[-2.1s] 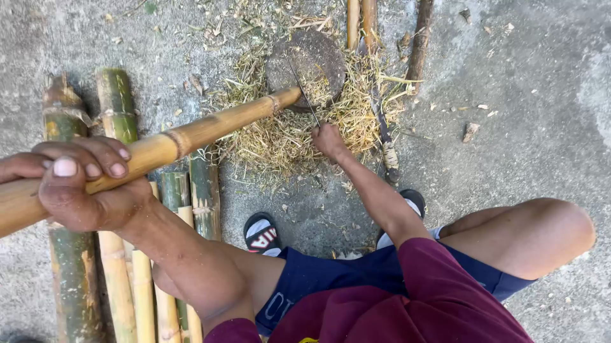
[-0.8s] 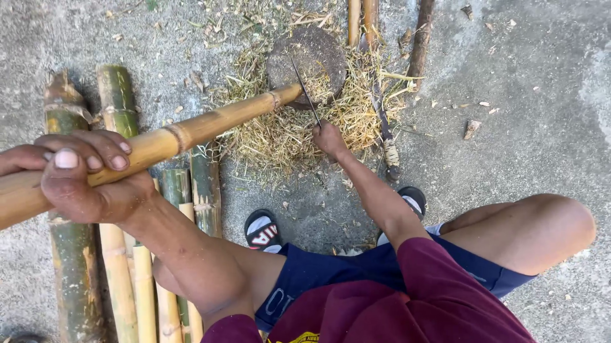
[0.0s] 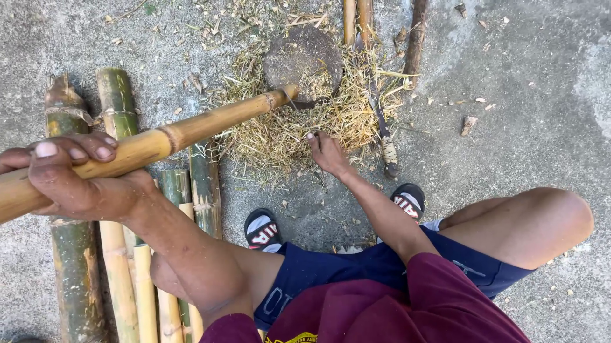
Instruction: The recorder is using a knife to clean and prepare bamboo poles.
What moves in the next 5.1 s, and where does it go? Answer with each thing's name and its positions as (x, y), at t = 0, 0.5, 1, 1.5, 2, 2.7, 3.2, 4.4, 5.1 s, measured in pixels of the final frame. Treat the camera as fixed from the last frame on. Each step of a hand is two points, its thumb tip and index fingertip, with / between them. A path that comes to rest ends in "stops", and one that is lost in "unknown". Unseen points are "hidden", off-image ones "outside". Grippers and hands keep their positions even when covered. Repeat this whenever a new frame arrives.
long yellow bamboo pole: (164, 142) (165, 144) (160, 140) (161, 138) (158, 139) (156, 143) (155, 143) (152, 148) (161, 142)
long dark-bladed knife: (297, 111) (297, 103) (286, 105) (285, 105) (288, 103) (295, 102) (284, 104) (288, 97) (268, 107)
left hand: (44, 153)/(27, 154) (35, 167)/(22, 159) (29, 153)/(28, 162) (29, 148)/(20, 147) (28, 150)/(15, 149) (27, 154)/(21, 156) (21, 160)/(28, 160) (18, 161)/(13, 164) (36, 158)/(26, 159)
right hand: (311, 135)/(313, 145) (311, 124)/(311, 137) (302, 123)/(302, 133) (300, 122)/(300, 131) (306, 124)/(306, 133) (310, 121)/(307, 133) (300, 123)/(302, 135) (306, 124)/(307, 135) (292, 131)/(297, 141)

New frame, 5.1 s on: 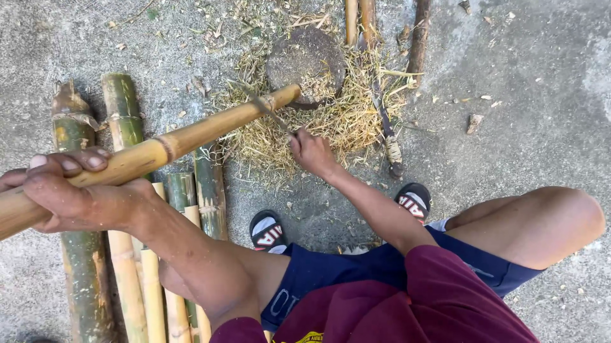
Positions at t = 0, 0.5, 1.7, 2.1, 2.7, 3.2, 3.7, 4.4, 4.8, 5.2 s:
long yellow bamboo pole: (162, 150) (173, 145) (180, 145) (184, 143) (182, 143) (185, 143) (186, 141) (187, 143) stops
long dark-bladed knife: (268, 112) (250, 113) (258, 119) (265, 109) (261, 106) (272, 103) (259, 113) (268, 110) (286, 115) (291, 109)
left hand: (40, 168)/(30, 169) (53, 154)/(29, 157) (68, 150)/(44, 158) (71, 150)/(52, 156) (67, 151)/(51, 160) (67, 149)/(43, 164) (76, 156)/(52, 166) (74, 154)/(51, 163) (70, 150)/(51, 168) (65, 155)/(47, 165)
right hand: (292, 136)/(297, 146) (290, 145)/(296, 149) (295, 142)/(302, 145) (300, 138)/(305, 143) (297, 140)/(304, 143) (305, 133)/(307, 138) (302, 138)/(305, 142) (303, 141)/(306, 147) (307, 138)/(313, 146) (315, 133)/(315, 138)

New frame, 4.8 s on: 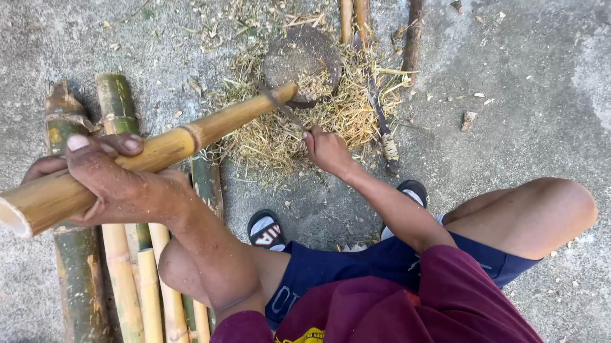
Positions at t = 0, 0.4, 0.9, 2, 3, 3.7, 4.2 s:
long yellow bamboo pole: (189, 139) (187, 141) (184, 141) (176, 141) (181, 143) (171, 148) (164, 151)
long dark-bladed knife: (285, 111) (290, 104) (283, 105) (266, 96) (285, 103) (294, 106) (292, 108)
left hand: (72, 143)/(52, 162) (67, 148)/(47, 158) (65, 154)/(51, 162) (57, 156)/(38, 154) (50, 151)/(54, 155) (44, 163)/(31, 166) (29, 169)/(44, 174)
right hand: (307, 133)/(312, 142) (314, 128)/(314, 133) (302, 123)/(302, 134) (297, 126)/(299, 135) (303, 124)/(305, 135) (311, 126)/(310, 134) (311, 128)/(308, 134)

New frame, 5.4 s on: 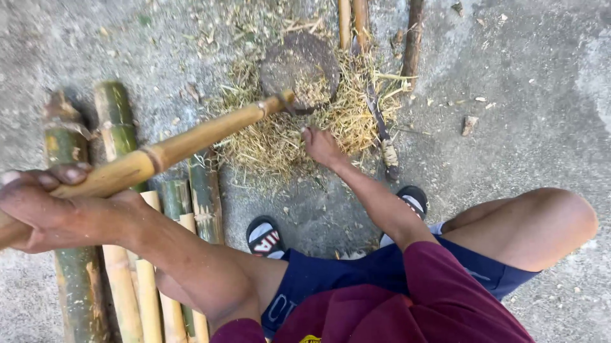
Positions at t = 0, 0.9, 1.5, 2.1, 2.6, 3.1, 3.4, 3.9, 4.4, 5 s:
long yellow bamboo pole: (150, 160) (151, 161) (176, 162) (172, 166) (166, 168) (167, 165) (163, 166) (157, 158) (162, 157) (165, 159)
long dark-bladed knife: (289, 109) (303, 104) (309, 117) (309, 115) (297, 115) (291, 120) (307, 112) (284, 114) (294, 109) (306, 111)
left hand: (11, 183)/(26, 188) outside/(25, 189) (64, 200)/(33, 196) (30, 217)/(33, 200) (19, 230)/(49, 211) (31, 206)/(37, 198) (28, 209)/(37, 197) (18, 207)/(45, 186) (26, 204)/(38, 192) (28, 203)/(34, 191)
right hand: (307, 130)/(306, 138) (311, 131)/(315, 131) (319, 144)/(324, 150) (320, 131)/(321, 141) (317, 137)/(318, 143) (314, 141)/(314, 141) (320, 131)/(321, 143) (309, 138)/(310, 148) (309, 128)/(310, 136) (319, 130)/(324, 136)

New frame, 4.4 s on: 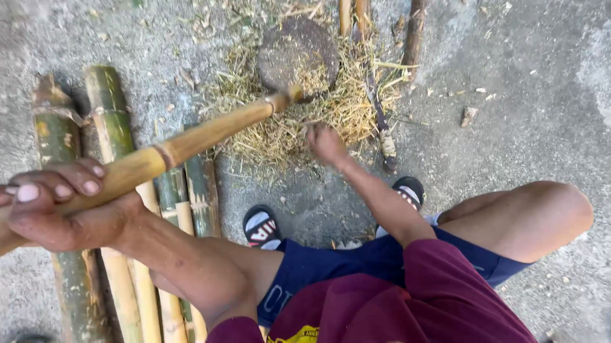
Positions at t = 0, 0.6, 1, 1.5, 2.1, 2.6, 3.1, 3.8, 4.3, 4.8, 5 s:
long dark-bladed knife: (294, 106) (306, 108) (311, 107) (309, 102) (296, 102) (286, 104) (293, 104) (304, 105) (303, 99) (300, 105) (277, 100)
left hand: (18, 207)/(30, 193) (20, 206)/(26, 194) (25, 207)/(29, 196) (25, 191)/(35, 184) (18, 180)/(36, 182) (6, 187)/(49, 193) (13, 184)/(57, 190) (23, 182)/(49, 193) (7, 192)/(4, 188) (24, 180)/(33, 185) (15, 176)/(32, 182)
right hand: (310, 125)/(311, 134) (320, 128)/(324, 133) (327, 132)/(328, 142) (324, 126)/(327, 136) (309, 121)/(312, 133) (308, 128)/(307, 130) (311, 126)/(310, 133) (316, 127)/(319, 130) (315, 121)/(316, 132) (313, 126)/(307, 129) (302, 131)/(301, 136)

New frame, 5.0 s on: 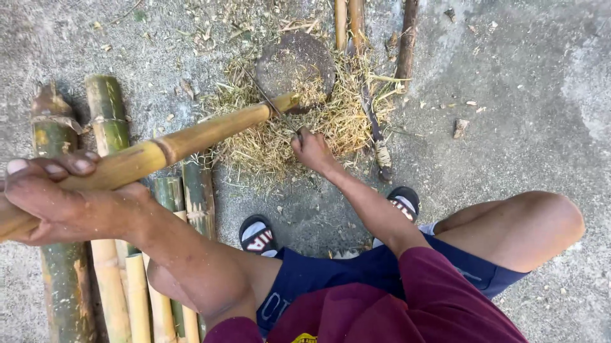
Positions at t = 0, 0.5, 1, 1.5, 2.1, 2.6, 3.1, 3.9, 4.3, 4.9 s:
long dark-bladed knife: (274, 107) (279, 113) (281, 112) (282, 114) (302, 109) (297, 108) (301, 111) (277, 113) (282, 114) (276, 113)
left hand: (16, 171)/(32, 178) (11, 173)/(3, 179) (10, 176)/(6, 179) (8, 166)/(0, 172) outside outside (7, 169)/(5, 170) outside outside outside
right hand: (298, 138)/(297, 143) (299, 140)/(297, 141) (298, 137)/(299, 145) (298, 135)/(297, 144) (308, 132)/(309, 146) (308, 133)/(306, 138) (309, 140)/(310, 145) (291, 140)/(292, 147) (294, 140)/(297, 139) (292, 141)/(292, 147)

